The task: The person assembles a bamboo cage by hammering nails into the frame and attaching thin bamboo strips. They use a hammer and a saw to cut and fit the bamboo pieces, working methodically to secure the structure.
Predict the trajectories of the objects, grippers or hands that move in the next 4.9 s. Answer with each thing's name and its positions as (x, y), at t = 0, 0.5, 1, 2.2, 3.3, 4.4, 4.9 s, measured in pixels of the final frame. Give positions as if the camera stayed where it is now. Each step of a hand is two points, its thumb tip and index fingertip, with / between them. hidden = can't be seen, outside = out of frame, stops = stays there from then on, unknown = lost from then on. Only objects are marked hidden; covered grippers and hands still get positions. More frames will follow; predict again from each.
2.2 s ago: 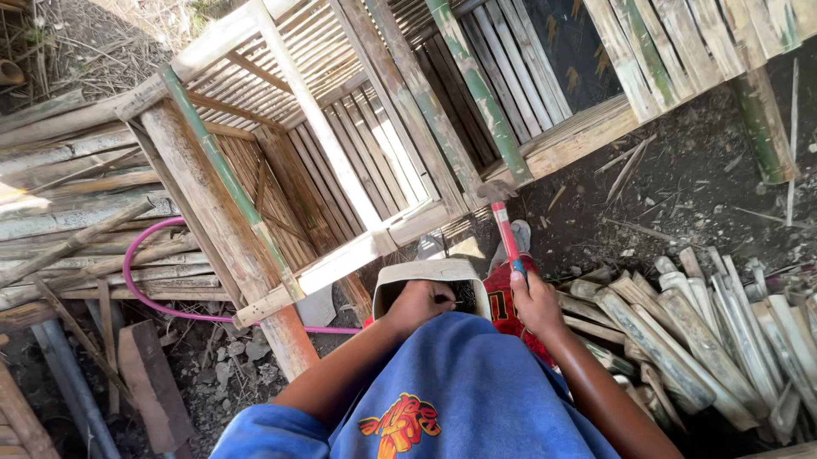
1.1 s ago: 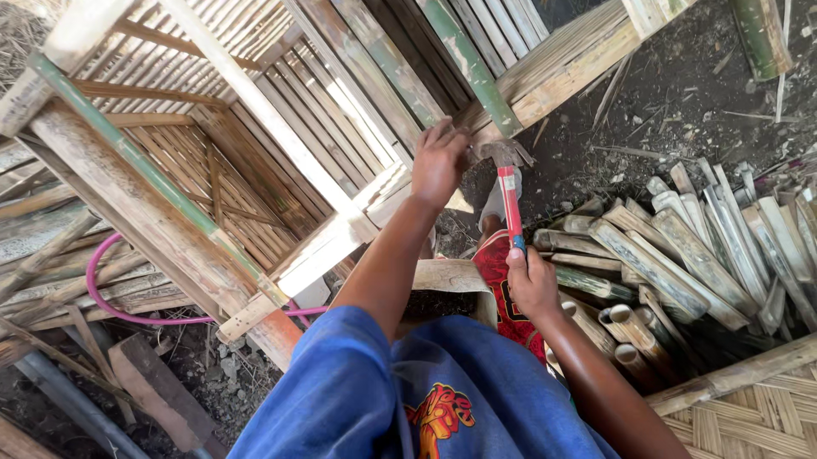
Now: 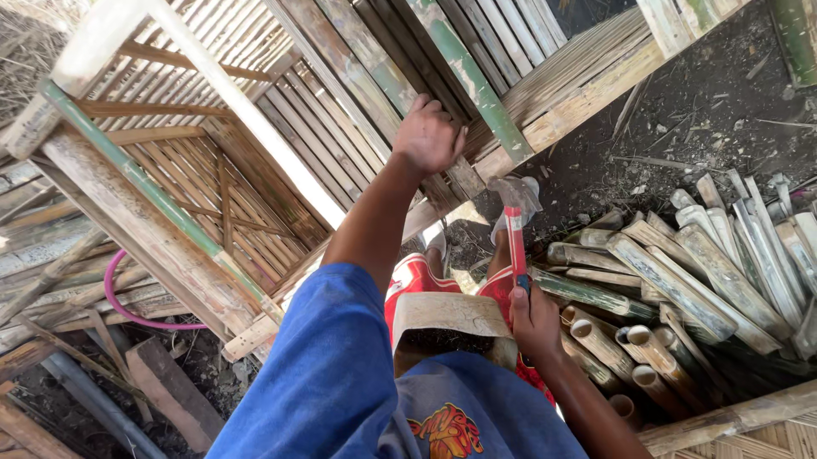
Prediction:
red-handled claw hammer: (516, 236) (546, 238) (612, 289) (572, 237) outside stops
left hand: (461, 132)/(439, 142) (465, 132)/(440, 149) (464, 129)/(445, 137) (429, 162)/(423, 141) (481, 14)/outside unknown
right hand: (519, 286)/(515, 298) (532, 289)/(524, 287) (555, 306)/(537, 296) (563, 269)/(565, 275) outside outside outside

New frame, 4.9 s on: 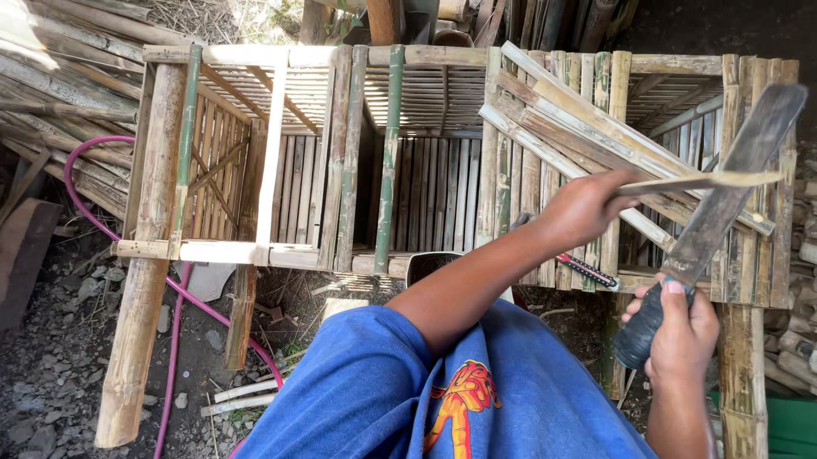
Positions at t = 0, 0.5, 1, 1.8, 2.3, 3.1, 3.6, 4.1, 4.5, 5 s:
machete with dark handle: (721, 204) outside outside outside outside outside outside outside outside outside
thin tan bamboo strip: (689, 184) (676, 218) (687, 256) (746, 265) (779, 274) outside (785, 276) (731, 267) outside outside
left hand: (640, 199)/(645, 176) (654, 229)/(675, 208) (651, 257)/(705, 236) (688, 253)/(738, 237) (744, 277)/(773, 259) (807, 299)/outside (748, 283)/(761, 263) (668, 236)/(680, 210) outside outside
right hand: (672, 282)/(661, 278) (753, 336)/(734, 309) (770, 393)/(794, 336) outside outside outside outside outside outside outside

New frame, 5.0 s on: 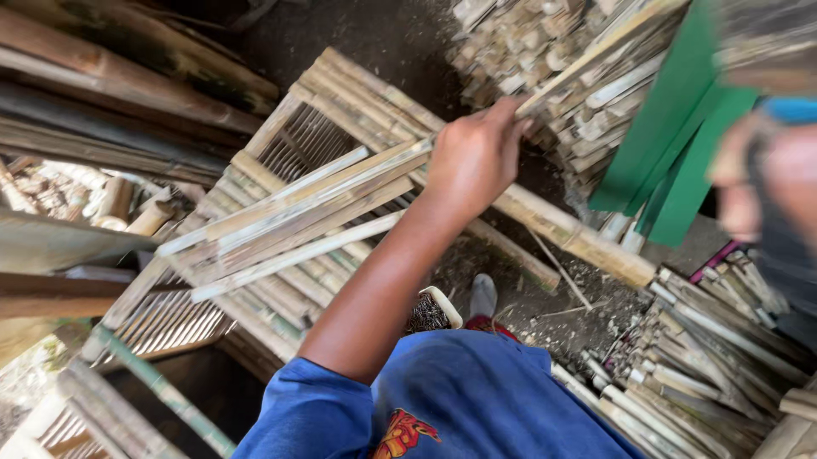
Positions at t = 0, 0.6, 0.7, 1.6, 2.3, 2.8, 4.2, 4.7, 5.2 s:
machete with dark handle: (766, 57) outside outside outside (572, 38) (576, 42) (521, 176) (520, 167) (500, 155)
thin tan bamboo strip: (574, 66) (530, 64) (517, 93) (538, 81) (569, 87) (548, 93) outside (586, 44) (539, 76)
left hand: (513, 137)/(511, 119) (501, 120)/(496, 117) (482, 157)/(474, 154) (527, 111)/(522, 98) (506, 138)/(503, 129) (513, 140)/(503, 121) outside (613, 56)/(596, 17) (544, 67)/(539, 69)
right hand: (629, 166)/(635, 164) (678, 20)/(675, 17) (634, 36)/(649, 34) (659, 64)/(696, 53) (579, 140)/(584, 142) (582, 133)/(596, 145) (515, 195)/(530, 195) (526, 202)/(532, 203) (510, 207)/(519, 207)

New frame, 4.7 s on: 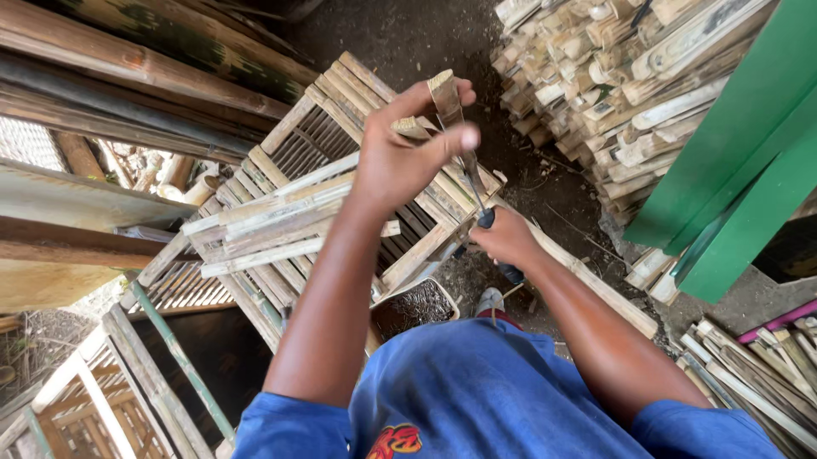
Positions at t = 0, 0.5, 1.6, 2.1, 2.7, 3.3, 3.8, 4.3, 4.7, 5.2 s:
machete with dark handle: (475, 191) (456, 178) (441, 185) (454, 183) (464, 193) (419, 200) (412, 196) stops
thin tan bamboo strip: (453, 121) (427, 141) (418, 146) (415, 142) (385, 150) (142, 352) outside (281, 425) (314, 376) (352, 319)
left hand: (479, 136)/(468, 91) (430, 133)/(433, 129) (443, 148)/(444, 140) (412, 125)/(419, 128) (365, 131)/(373, 129) (98, 384)/(107, 369) outside outside (304, 414)/(299, 406) (301, 366)/(288, 350)
right hand: (475, 229)/(487, 228) (459, 234)/(473, 231) (453, 241)/(469, 231) (450, 246)/(465, 241) (482, 252)/(494, 241) (459, 240)/(470, 222) (338, 338)/(322, 307) (295, 423)/(301, 405) (324, 372)/(315, 364) (374, 317)/(374, 306)

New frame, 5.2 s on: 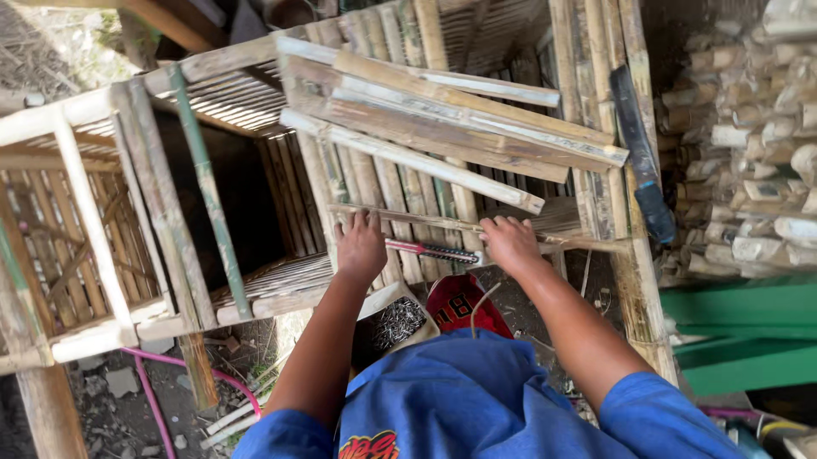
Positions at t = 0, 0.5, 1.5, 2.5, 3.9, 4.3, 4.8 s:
thin tan bamboo strip: (466, 227) (495, 201) stops
green bamboo strip: hidden hidden (470, 177) (432, 175) stops
brown bamboo slat: (447, 138) (447, 138) (447, 138) (459, 153) (233, 177) (226, 182) (236, 183)
left hand: (381, 238)/(373, 212) (399, 266)/(394, 252) (408, 234)/(404, 215) (407, 263)/(401, 251) (281, 245)/(271, 239) (265, 224)/(267, 220) (272, 219)/(275, 215)
right hand: (483, 238)/(485, 227) (494, 218)/(502, 199) (461, 194)/(459, 176) (467, 168)/(464, 164) (347, 250)/(340, 236) (395, 300)/(395, 288) (383, 298)/(386, 287)

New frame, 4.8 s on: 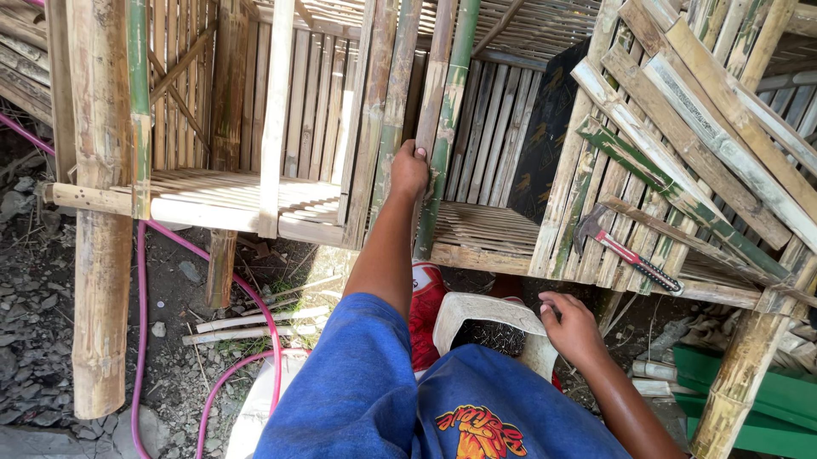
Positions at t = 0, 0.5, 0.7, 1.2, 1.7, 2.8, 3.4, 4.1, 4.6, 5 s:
red-handled claw hammer: (623, 252) (623, 252) (623, 252) (623, 252) (600, 264) (516, 101) (465, 15) (457, 3) (490, 20) (508, 37)
brown bamboo slat: (433, 89) (436, 122) (438, 125) (450, 116) (450, 116) (422, 5) (404, 64) (404, 83) (411, 74) (388, 69)
left hand: (421, 146)/(420, 141) (412, 181)/(410, 174) (408, 209)/(404, 199) (505, 349)/(500, 347) (472, 324)/(480, 306) (413, 39)/(414, 20) outside outside outside (459, 156)/(465, 156)
right hand: (544, 307)/(544, 293) (546, 297)/(546, 283) (545, 297)/(546, 284) (579, 289)/(581, 279) (590, 288)/(620, 262) (516, 170)/(511, 187) (477, 87)/(478, 111) (471, 71)/(486, 94) (490, 68)/(489, 81) (520, 99)/(527, 120)

